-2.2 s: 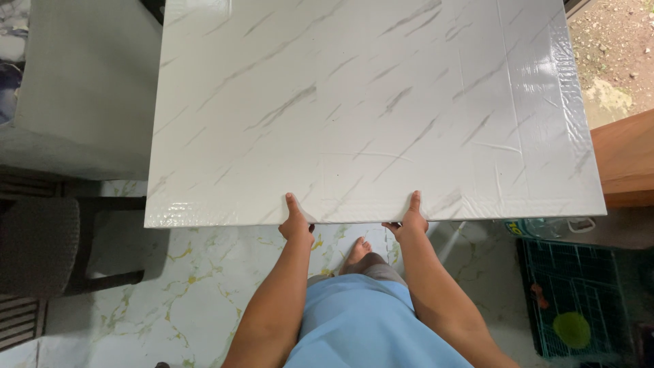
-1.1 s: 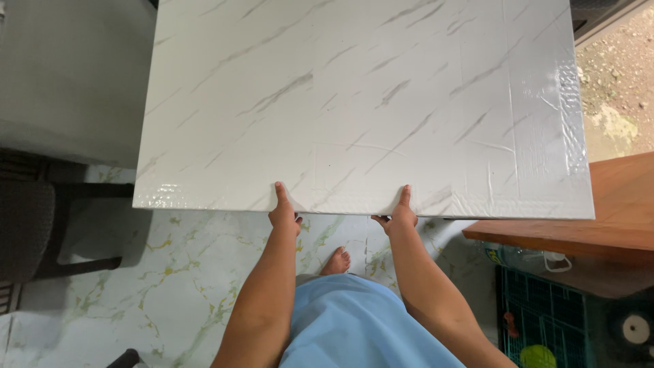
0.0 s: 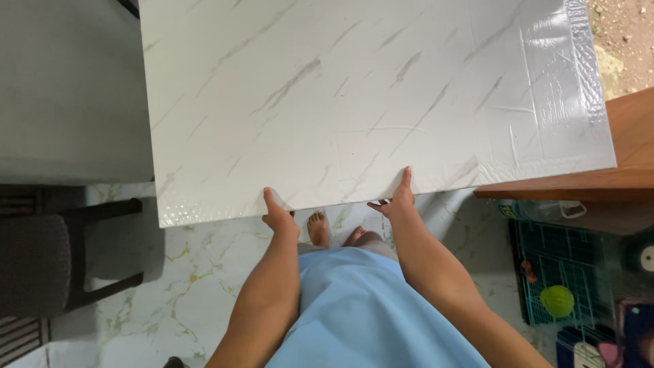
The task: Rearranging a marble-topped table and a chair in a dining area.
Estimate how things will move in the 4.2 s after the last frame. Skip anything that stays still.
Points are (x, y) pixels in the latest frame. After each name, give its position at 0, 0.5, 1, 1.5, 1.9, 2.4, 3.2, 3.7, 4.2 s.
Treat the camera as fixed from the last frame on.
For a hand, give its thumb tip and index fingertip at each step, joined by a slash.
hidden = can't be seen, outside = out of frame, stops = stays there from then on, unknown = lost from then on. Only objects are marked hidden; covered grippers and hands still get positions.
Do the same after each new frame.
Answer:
white marble-topped table: (366, 53) (357, 72) (357, 71) (357, 74) (361, 75) (364, 79) stops
left hand: (266, 188)/(271, 205) (254, 202)/(260, 224) (250, 201)/(255, 215) (249, 202)/(256, 222) (252, 203)/(259, 216) (253, 205)/(261, 218) (253, 201)/(268, 211) (260, 207)/(273, 220) (260, 205)/(268, 224)
right hand: (409, 166)/(396, 183) (398, 187)/(385, 198) (396, 188)/(381, 194) (395, 189)/(381, 197) stops

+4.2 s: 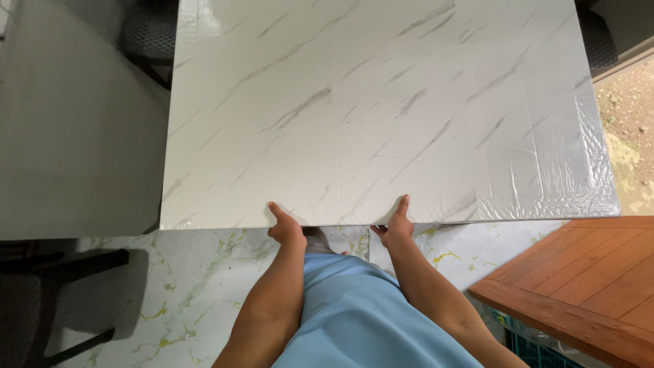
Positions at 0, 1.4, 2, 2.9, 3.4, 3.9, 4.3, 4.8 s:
white marble-topped table: (376, 89) (377, 91) (375, 92) (373, 86) (387, 87) (400, 93) stops
left hand: (270, 202)/(277, 227) (270, 203)/(274, 229) (271, 204)/(274, 230) (271, 197)/(275, 222) (331, 204)/(330, 228) (371, 204)/(354, 231) (364, 201)/(348, 227) (364, 198)/(349, 224)
right hand: (406, 194)/(393, 211) (405, 198)/(393, 213) (406, 199)/(393, 214) (405, 192)/(392, 206) (468, 196)/(455, 206) (498, 195)/(482, 208) (497, 189)/(482, 208) (495, 188)/(479, 206)

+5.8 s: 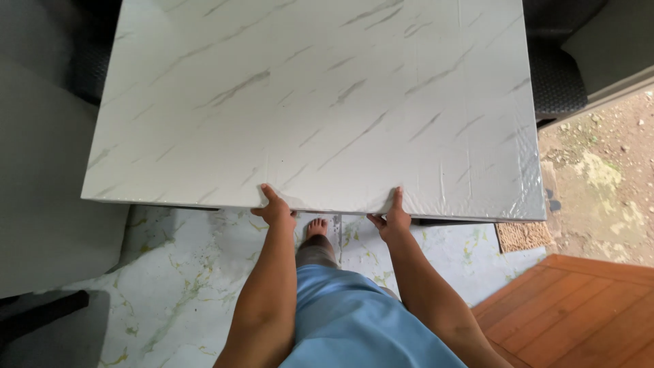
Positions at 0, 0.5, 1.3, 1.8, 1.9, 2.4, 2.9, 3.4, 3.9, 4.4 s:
white marble-topped table: (316, 76) (317, 58) (322, 48) (323, 46) (321, 53) (321, 53) (321, 53) (321, 53) (319, 55) (322, 42)
left hand: (263, 184)/(250, 211) (268, 166)/(255, 193) (285, 157)/(270, 186) (285, 157)/(274, 180) (281, 156)/(280, 174) (242, 175)/(241, 202) (193, 188)/(197, 212) (130, 168)/(116, 197) (136, 161)/(130, 180) (136, 140)/(129, 160)
right hand: (400, 187)/(390, 202) (402, 168)/(392, 183) (415, 148)/(405, 166) (410, 155)/(406, 174) (401, 163)/(402, 183) (356, 187)/(358, 202) (291, 181)/(304, 192) (237, 160)/(252, 178) (227, 151)/(234, 168) (231, 137)/(235, 151)

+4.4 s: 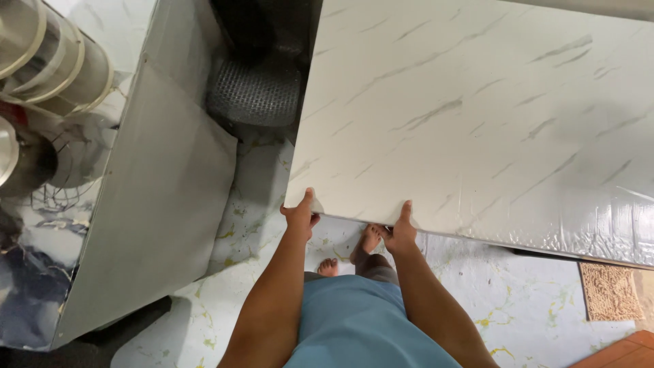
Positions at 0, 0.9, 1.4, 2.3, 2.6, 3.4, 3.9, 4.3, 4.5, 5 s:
white marble-topped table: (503, 114) (500, 101) (497, 99) (497, 99) (492, 100) (485, 98) (482, 95) stops
left hand: (311, 190)/(289, 203) (306, 169)/(279, 188) (352, 193)/(337, 199) (459, 207)/(431, 217) (459, 205)/(432, 221) (470, 191)/(462, 215) (469, 190)/(472, 213) (459, 191)/(460, 211) (457, 192)/(451, 210) (442, 192)/(417, 212)
right hand: (410, 202)/(396, 210) (401, 189)/(393, 206) (459, 211)/(452, 223) (564, 236)/(548, 247) (565, 231)/(548, 241) (569, 220)/(548, 227) (574, 218)/(553, 225) (575, 217)/(555, 226) (573, 218)/(551, 225) (552, 212)/(534, 221)

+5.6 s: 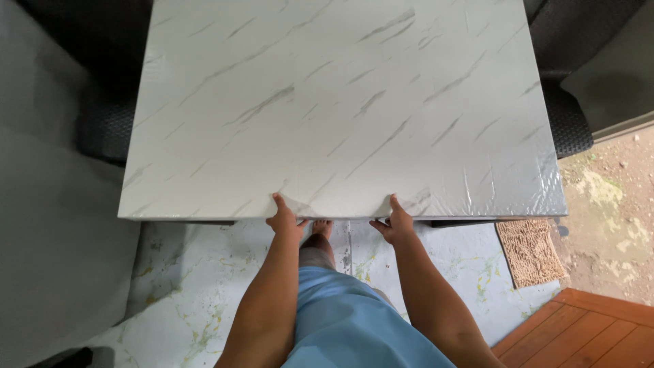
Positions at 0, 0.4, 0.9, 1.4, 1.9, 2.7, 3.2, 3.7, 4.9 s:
left hand: (275, 193)/(269, 218) (277, 211)/(263, 216) (209, 262)/(205, 259) outside outside outside outside outside outside
right hand: (394, 195)/(393, 208) (360, 204)/(366, 210) (292, 233)/(301, 238) (200, 304)/(215, 299) outside outside outside outside outside

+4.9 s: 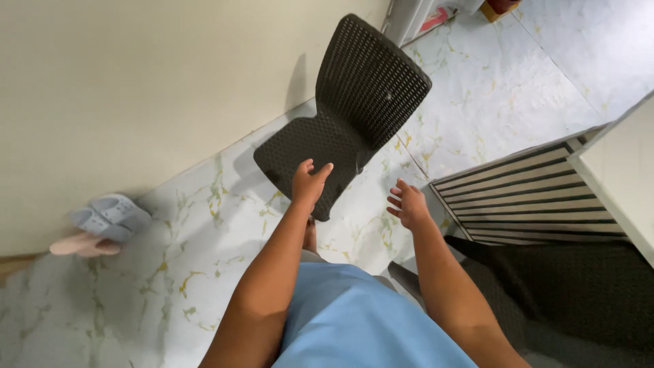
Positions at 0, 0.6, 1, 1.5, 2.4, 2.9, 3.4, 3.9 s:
dark woven plastic chair: (337, 128) (337, 128) (337, 128) (336, 129) (368, 117) (365, 120) (384, 133) (391, 133)
left hand: (331, 165)/(311, 160) (341, 96)/(315, 91) (373, 71)/(338, 65) (416, 58)/(374, 47) (459, 90)/(439, 62) (456, 105)/(438, 72) (461, 140)/(456, 103) (460, 142)/(461, 109)
right hand: (399, 182)/(396, 185) (402, 130)/(404, 136) (420, 83)/(437, 83) (423, 90)/(425, 90) (441, 116)/(445, 121) (452, 121)/(432, 133) (485, 119)/(459, 130) (464, 105)/(469, 104)

